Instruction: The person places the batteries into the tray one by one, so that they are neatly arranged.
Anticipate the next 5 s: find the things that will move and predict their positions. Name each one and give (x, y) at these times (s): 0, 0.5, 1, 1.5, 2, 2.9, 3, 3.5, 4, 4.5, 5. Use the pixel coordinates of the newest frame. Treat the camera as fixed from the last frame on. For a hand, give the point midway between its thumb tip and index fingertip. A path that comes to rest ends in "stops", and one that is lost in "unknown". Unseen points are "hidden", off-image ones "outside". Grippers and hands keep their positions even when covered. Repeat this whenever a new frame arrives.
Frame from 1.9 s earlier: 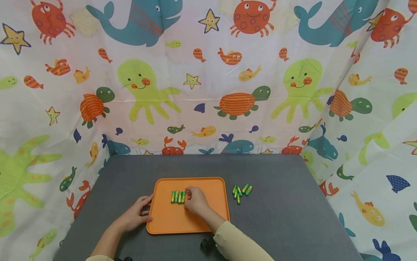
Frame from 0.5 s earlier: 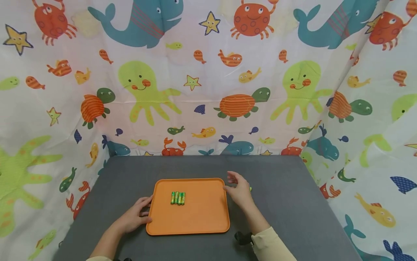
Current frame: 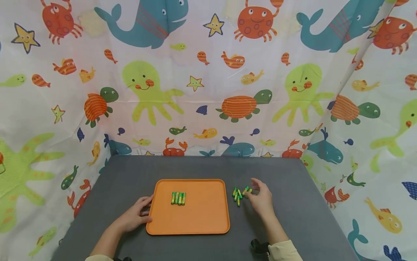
green and yellow battery: (250, 191) (250, 191) (248, 193) (251, 187) (241, 182) (210, 189) (208, 191) (196, 194) (189, 198) stops
right hand: (249, 185) (256, 192) (250, 192) (251, 185) (241, 181) (210, 189) (209, 190) (197, 194) (191, 197) (188, 198) (193, 195)

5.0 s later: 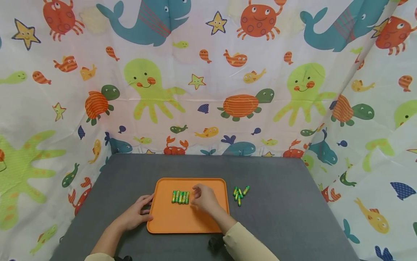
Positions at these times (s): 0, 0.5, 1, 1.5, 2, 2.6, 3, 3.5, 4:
right hand: (194, 194) (203, 188) (221, 183) (239, 183) (248, 186) (247, 188) (247, 189) (248, 188) (245, 184)

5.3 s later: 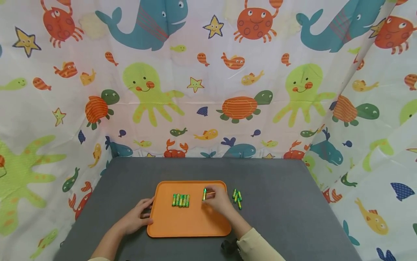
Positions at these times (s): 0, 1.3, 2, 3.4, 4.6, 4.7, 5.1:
green and yellow battery: (205, 194) (191, 201) stops
green and yellow battery: (240, 196) (240, 196) hidden (243, 194) (216, 190) (213, 191) (203, 196)
right hand: (206, 193) (202, 195) (230, 187) (242, 192) (217, 189) (213, 189) (203, 194)

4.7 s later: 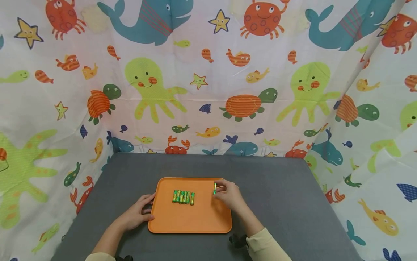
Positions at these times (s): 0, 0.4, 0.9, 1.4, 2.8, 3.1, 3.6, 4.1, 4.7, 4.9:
green and yellow battery: (215, 189) (204, 193) (195, 198) stops
green and yellow battery: (240, 201) (240, 201) (240, 201) (240, 201) (239, 199) (240, 201) (242, 197) (231, 192) (212, 190) (209, 191)
right hand: (215, 187) (204, 192) (197, 197) (203, 193) (240, 196) (240, 201) (241, 196) (230, 192) (212, 190) (209, 191)

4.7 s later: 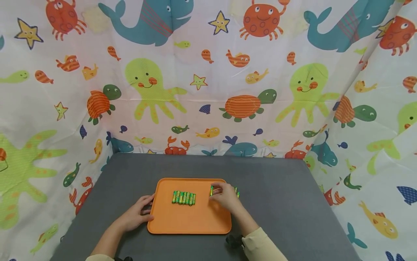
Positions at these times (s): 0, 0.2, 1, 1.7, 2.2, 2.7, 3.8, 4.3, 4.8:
green and yellow battery: (212, 191) (208, 192) (197, 198) stops
green and yellow battery: (238, 195) (238, 195) (238, 195) (238, 195) (238, 195) hidden (238, 196) (229, 191) (216, 191)
right hand: (212, 190) (208, 191) (197, 197) (201, 195) (213, 192) (230, 190) (238, 195) (229, 191) (216, 189)

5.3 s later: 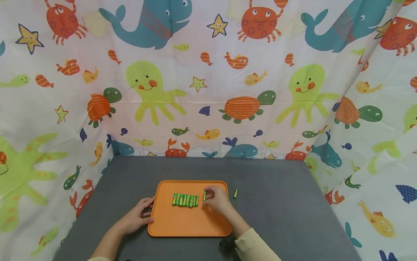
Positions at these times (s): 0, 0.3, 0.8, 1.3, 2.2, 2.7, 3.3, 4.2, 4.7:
green and yellow battery: (236, 194) (236, 194) (236, 194) (236, 194) (236, 193) (236, 193) (235, 189) (214, 194) (203, 199)
right hand: (205, 195) (200, 198) (200, 198) (202, 198) (230, 187) (236, 191) (235, 187) (214, 193) (204, 199)

